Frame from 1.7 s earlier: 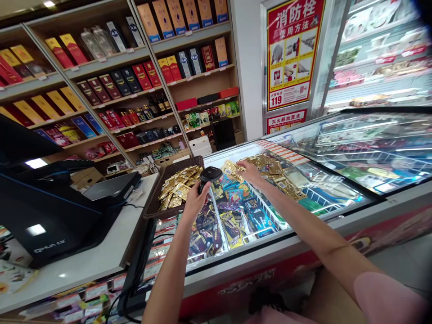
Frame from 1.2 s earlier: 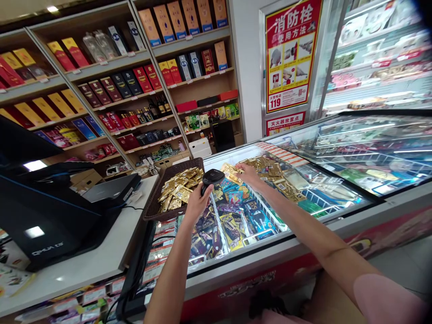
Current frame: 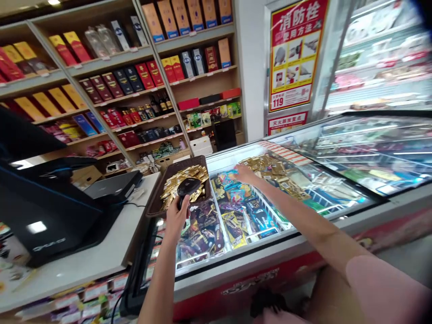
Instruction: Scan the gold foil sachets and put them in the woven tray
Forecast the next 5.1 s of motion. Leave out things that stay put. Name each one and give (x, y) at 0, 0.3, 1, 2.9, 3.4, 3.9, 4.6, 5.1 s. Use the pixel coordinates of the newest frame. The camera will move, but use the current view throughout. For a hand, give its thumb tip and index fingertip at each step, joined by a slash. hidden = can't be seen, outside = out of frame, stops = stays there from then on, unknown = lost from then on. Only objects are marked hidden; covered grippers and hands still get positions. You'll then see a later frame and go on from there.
black barcode scanner: (188, 188) (203, 180) (204, 180) (196, 192) (153, 208) (217, 179) (236, 174) (233, 177)
gold foil sachets: hidden (291, 190) (229, 176) (219, 179) (187, 185) hidden hidden hidden
left hand: (188, 196)/(188, 206) (205, 188)/(202, 196) (205, 188)/(203, 196) (195, 200)/(194, 208) (154, 218)/(156, 228) (218, 186)/(216, 193) (238, 179)/(235, 186) (235, 183)/(231, 191)
right hand: (235, 177)/(234, 172) (278, 187)/(282, 178) (234, 178)/(233, 176) (219, 177)/(219, 177) (192, 185)/(189, 179) (260, 172)/(261, 166) (257, 173)/(257, 172) (248, 173)/(250, 176)

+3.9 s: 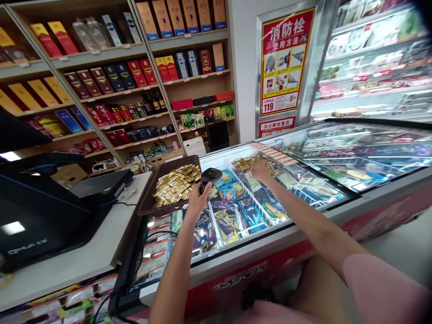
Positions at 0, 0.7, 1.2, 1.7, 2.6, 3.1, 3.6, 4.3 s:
black barcode scanner: (210, 176) (229, 172) (226, 174) (225, 176) (173, 185) (201, 175) (219, 170) (217, 172)
gold foil sachets: hidden (248, 176) (243, 175) (244, 174) (189, 176) hidden hidden hidden
left hand: (211, 183)/(209, 190) (231, 176)/(227, 184) (227, 181)/(223, 189) (226, 182)/(223, 189) (174, 190)/(174, 200) (201, 180)/(199, 188) (219, 175)/(215, 184) (219, 179)/(217, 185)
right hand: (251, 171)/(252, 166) (248, 172)/(248, 172) (240, 172)/(242, 175) (240, 172)/(242, 174) (191, 176)/(191, 175) (253, 167)/(261, 162) unknown

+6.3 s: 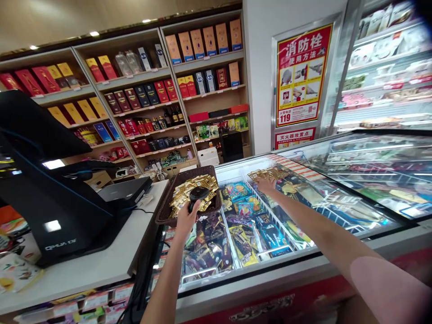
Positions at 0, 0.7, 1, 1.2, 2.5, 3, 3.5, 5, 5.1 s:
black barcode scanner: (198, 194) (227, 186) (233, 185) (234, 184) (233, 187) (195, 195) (176, 198) (235, 183) (234, 183)
gold foil sachets: hidden (245, 185) (248, 184) (249, 184) (249, 185) (215, 182) (196, 190) hidden hidden
left hand: (199, 202)/(197, 210) (229, 192)/(226, 200) (235, 191)/(232, 198) (237, 191)/(234, 198) (235, 194)/(231, 202) (197, 202)/(196, 211) (182, 202)/(181, 212) (238, 188)/(234, 196) (237, 188)/(234, 197)
right hand: (256, 182)/(255, 180) (251, 188)/(251, 188) (253, 187)/(253, 188) (253, 187)/(253, 187) (254, 189)/(254, 189) (221, 186)/(222, 184) (203, 193)/(200, 190) (248, 187)/(249, 183) (248, 187)/(249, 182)

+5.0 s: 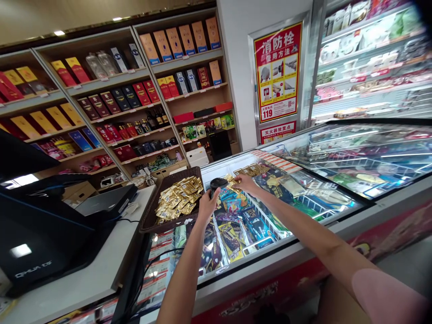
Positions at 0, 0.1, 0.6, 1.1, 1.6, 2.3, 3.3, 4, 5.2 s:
black barcode scanner: (217, 184) (216, 184) (202, 190) (170, 201) (199, 184) (223, 178) (215, 183) (188, 184) (221, 187)
gold foil sachets: (232, 183) (231, 182) (217, 185) hidden hidden hidden hidden hidden hidden
gold foil sachets: hidden hidden hidden hidden hidden (243, 177) (233, 182) hidden hidden
left hand: (220, 189)/(218, 197) (219, 189)/(217, 198) (204, 194)/(204, 204) (172, 205)/(174, 215) (201, 190)/(201, 198) (224, 184)/(221, 192) (216, 187)/(218, 196) (189, 187)/(190, 198) (224, 193)/(224, 199)
right hand: (232, 186)/(234, 181) (232, 186)/(233, 181) (217, 188)/(219, 183) (198, 184)/(198, 178) (243, 184)/(246, 181) (245, 183)/(246, 176) (234, 186)/(235, 180) (212, 184)/(211, 178) (239, 187)/(240, 184)

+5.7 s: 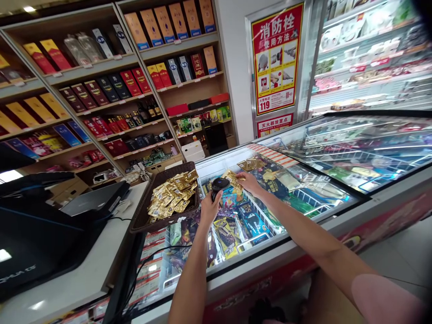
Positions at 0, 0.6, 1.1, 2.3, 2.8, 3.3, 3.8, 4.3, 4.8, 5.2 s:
black barcode scanner: (219, 184) (162, 196) (155, 202) (207, 183) (211, 185) (214, 186) (202, 188) (141, 215) (178, 188) (198, 184)
gold foil sachets: (233, 181) (189, 187) (182, 189) hidden hidden hidden hidden hidden hidden hidden
gold foil sachets: hidden hidden hidden hidden (243, 177) (235, 179) (224, 184) (169, 197) hidden hidden
left hand: (222, 192)/(220, 199) (165, 201)/(167, 211) (157, 207)/(160, 216) (209, 190)/(209, 198) (213, 192)/(213, 198) (216, 193)/(215, 200) (203, 194)/(204, 202) (138, 223)/(146, 233) (179, 194)/(181, 204) (200, 190)/(200, 199)
right hand: (236, 180)/(236, 178) (194, 189)/(192, 186) (189, 189)/(186, 186) (247, 172)/(252, 169) (244, 181)/(246, 171) (236, 176)/(235, 175) (225, 179)/(224, 176) (174, 197)/(173, 193) (239, 174)/(239, 168) (240, 174)/(243, 175)

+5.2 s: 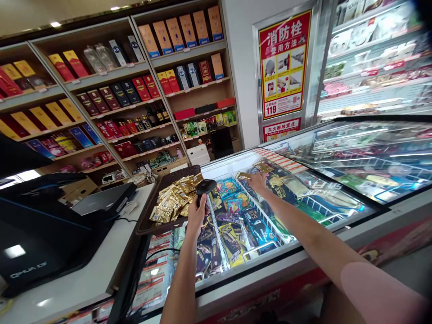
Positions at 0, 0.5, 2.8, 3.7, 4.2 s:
black barcode scanner: (205, 187) (206, 191) (200, 184) (213, 193) (215, 194)
gold foil sachets: (263, 167) (263, 167) hidden (234, 188) (235, 188)
left hand: (206, 194)/(206, 203) (205, 199)/(206, 208) (199, 191)/(201, 199) (214, 202)/(214, 210) (215, 203)/(214, 211)

